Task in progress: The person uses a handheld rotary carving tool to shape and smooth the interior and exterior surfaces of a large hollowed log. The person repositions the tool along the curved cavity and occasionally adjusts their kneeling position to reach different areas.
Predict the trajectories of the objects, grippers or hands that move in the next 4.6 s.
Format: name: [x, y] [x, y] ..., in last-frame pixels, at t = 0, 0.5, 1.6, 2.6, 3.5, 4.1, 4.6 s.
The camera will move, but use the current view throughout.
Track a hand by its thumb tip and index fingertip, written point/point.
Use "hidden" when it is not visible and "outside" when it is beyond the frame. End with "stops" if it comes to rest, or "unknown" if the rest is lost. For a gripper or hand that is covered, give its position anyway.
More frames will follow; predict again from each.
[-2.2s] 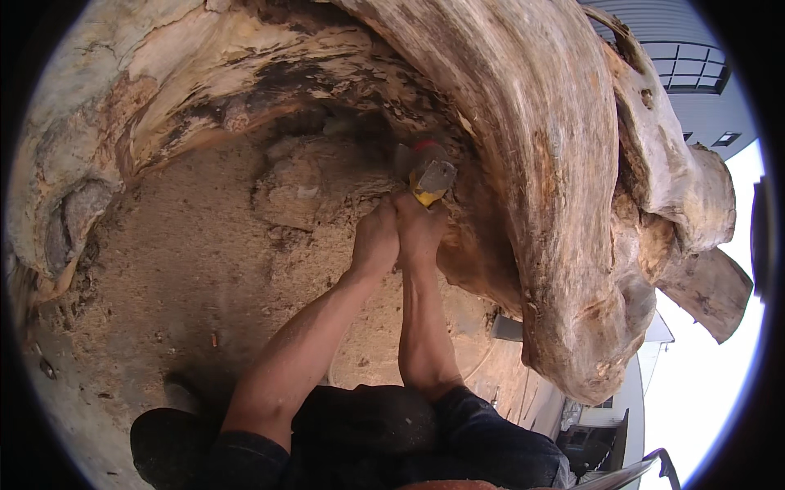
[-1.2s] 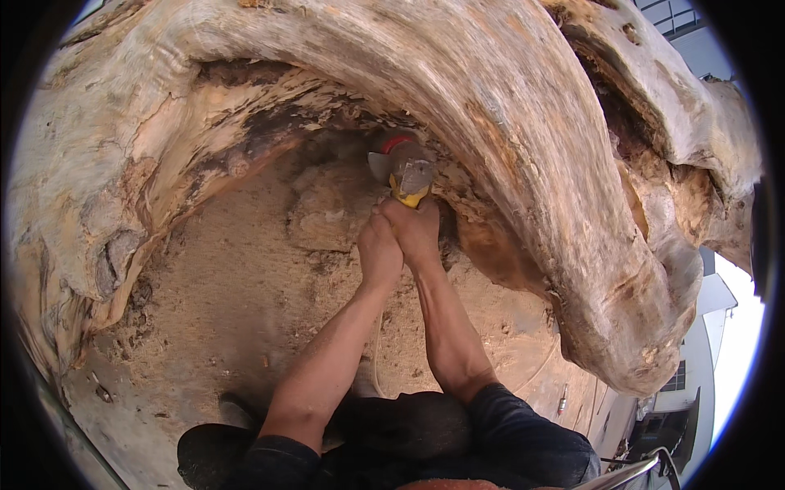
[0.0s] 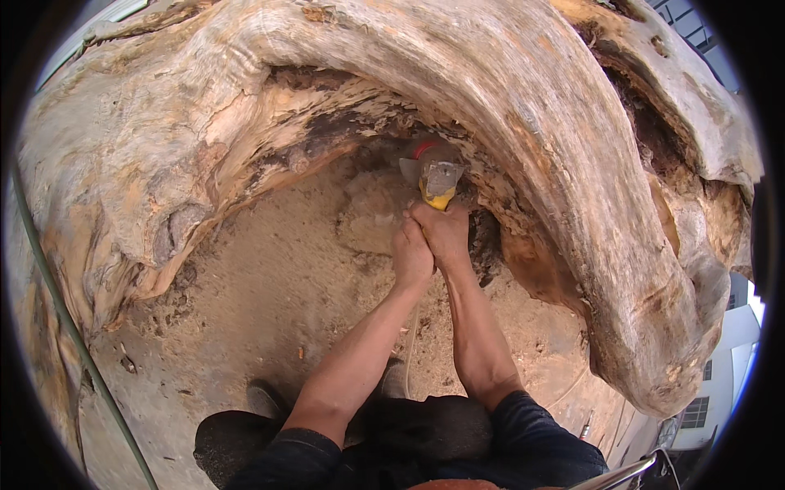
yellow angle grinder with red wire brush: [438, 181] [430, 176] [379, 185] [364, 186] [383, 142] [343, 147] [349, 148]
left hand: [406, 212]/[431, 224] [398, 209]/[422, 219] [352, 226]/[374, 229] [340, 225]/[356, 233] [345, 195]/[371, 210] [329, 201]/[355, 212] [321, 215]/[352, 218]
right hand: [417, 206]/[419, 205] [409, 204]/[412, 203] [357, 214]/[362, 205] [348, 219]/[348, 207] [353, 186]/[356, 172] [323, 195]/[330, 176] [324, 208]/[327, 187]

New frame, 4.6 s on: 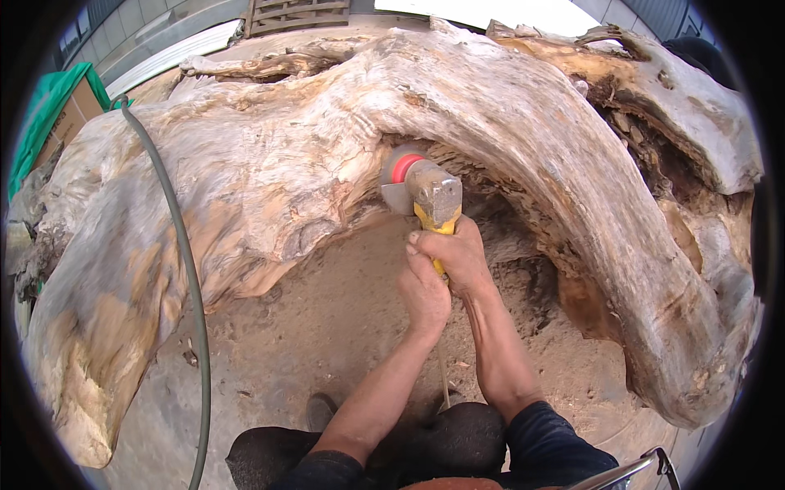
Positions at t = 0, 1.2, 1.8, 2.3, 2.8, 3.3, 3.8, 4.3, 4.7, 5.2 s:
yellow angle grinder with red wire brush: [435, 196] [427, 247] [450, 265] [435, 300] [416, 289] [381, 272] [367, 276] [369, 265] [371, 256] [363, 251]
left hand: [412, 245]/[434, 252] [419, 281]/[424, 277] [445, 322]/[431, 305] [417, 369]/[399, 362] [428, 337]/[418, 326] [400, 294]/[392, 285] [390, 296]/[382, 290] [386, 289]/[384, 283] [386, 279]/[385, 276] [380, 272]/[381, 271]
right hand: [416, 238]/[417, 224] [415, 277]/[421, 257] [434, 304]/[434, 281] [432, 327]/[434, 310] [413, 321]/[415, 303] [379, 304]/[385, 285] [369, 305]/[375, 286] [369, 296]/[375, 278] [370, 287]/[376, 276] [368, 285]/[373, 272]

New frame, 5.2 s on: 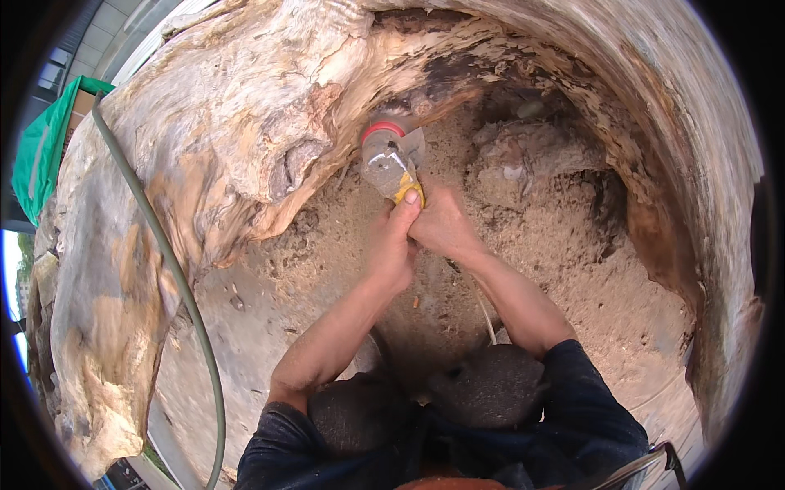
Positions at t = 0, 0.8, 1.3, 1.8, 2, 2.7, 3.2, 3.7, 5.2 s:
yellow angle grinder with red wire brush: [391, 167] [382, 184] [388, 195] [381, 188] [373, 204] [373, 215] [364, 222] [354, 221] [320, 226]
left hand: [411, 192]/[417, 188] [404, 205]/[412, 199] [407, 216]/[414, 207] [400, 213]/[403, 207] [396, 222]/[401, 218] [392, 245]/[383, 231] [381, 262]/[362, 242] [371, 247]/[366, 229] [336, 252]/[338, 235]
right hand: [400, 207]/[407, 190] [393, 216]/[400, 201] [395, 227]/[403, 206] [385, 230]/[388, 203] [383, 241]/[383, 216] [375, 253]/[375, 234] [367, 259]/[367, 244] [358, 259]/[362, 243] [321, 260]/[325, 246]

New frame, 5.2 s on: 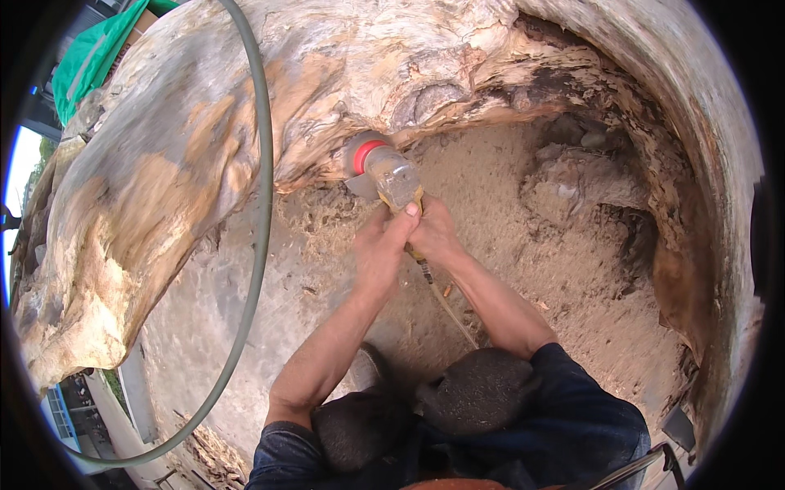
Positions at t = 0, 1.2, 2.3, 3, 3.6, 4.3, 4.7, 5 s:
yellow angle grinder with red wire brush: [395, 181] [438, 170] [363, 184] [365, 177] [368, 183] [343, 197] [341, 209] [320, 221]
left hand: [411, 207]/[405, 198] [454, 194]/[439, 189] [380, 214]/[375, 199] [380, 211]/[380, 196] [383, 221]/[390, 202] [361, 229]/[363, 210] [353, 240]/[357, 215] [336, 249]/[341, 225]
right hand: [388, 213]/[391, 203] [423, 201]/[422, 192] [360, 227]/[363, 207] [364, 221]/[365, 195] [371, 227]/[376, 203] [347, 241]/[350, 217] [339, 249]/[343, 224] [328, 257]/[329, 231]

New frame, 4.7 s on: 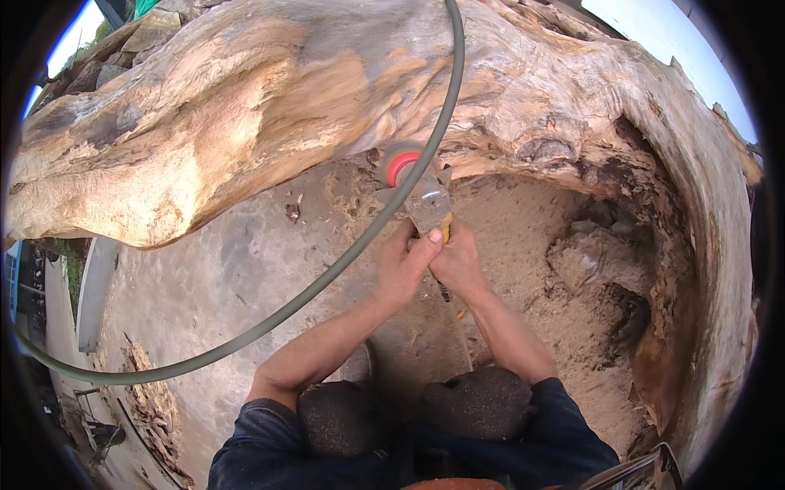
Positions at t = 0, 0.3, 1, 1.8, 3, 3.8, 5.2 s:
yellow angle grinder with red wire brush: [428, 203] [402, 206] [375, 189] [375, 212] [417, 259] [407, 294] [356, 304]
left hand: [438, 232]/[435, 215] [416, 235]/[415, 218] [364, 209]/[397, 207] [374, 228]/[405, 236] [390, 361]/[408, 333] [200, 449]/[194, 426] [248, 307]/[254, 276]
right hand: [412, 237]/[418, 217] [397, 241]/[403, 219] [374, 224]/[386, 214] [378, 251]/[386, 241] [423, 294]/[419, 281] [409, 332]/[413, 313] [356, 336]/[362, 321]

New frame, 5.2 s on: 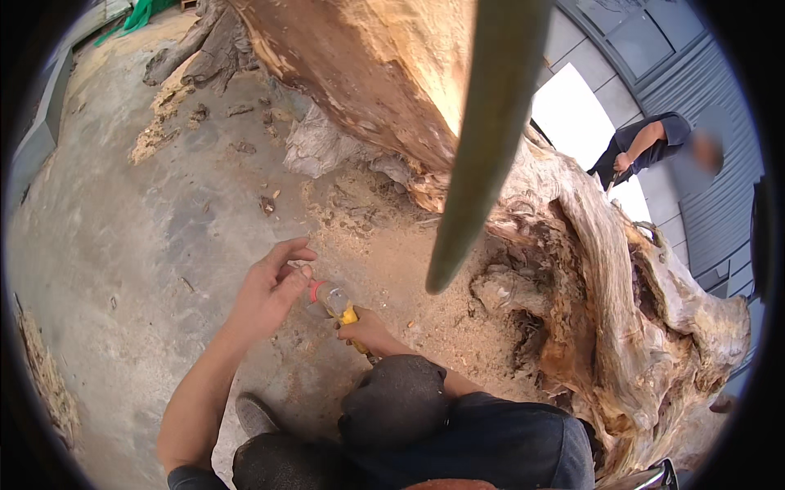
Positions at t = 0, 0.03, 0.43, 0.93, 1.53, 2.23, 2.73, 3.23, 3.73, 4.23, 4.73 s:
yellow angle grinder with red wire brush: [339, 304] [337, 305] [355, 292] [382, 287] [366, 280] [356, 293] [406, 350] [516, 384] [552, 395] [544, 383] [526, 372]
left hand: [305, 276]/[304, 246] [312, 269]/[312, 242] [354, 327]/[335, 318] [380, 347]/[364, 330] [377, 342]/[382, 320] [359, 351]/[361, 335] [360, 388]/[356, 383] [333, 366]/[330, 360] [311, 363]/[308, 359] [307, 363]/[304, 360] [304, 365]/[303, 361]
right hand: [340, 333]/[339, 322] [340, 332]/[339, 320] [356, 320]/[357, 308] [375, 314]/[385, 306] [360, 316]/[376, 296] [350, 325]/[355, 310] [393, 369]/[396, 366] [500, 394]/[509, 396] [536, 398]/[540, 403] [530, 389]/[537, 391] [516, 380]/[523, 381]

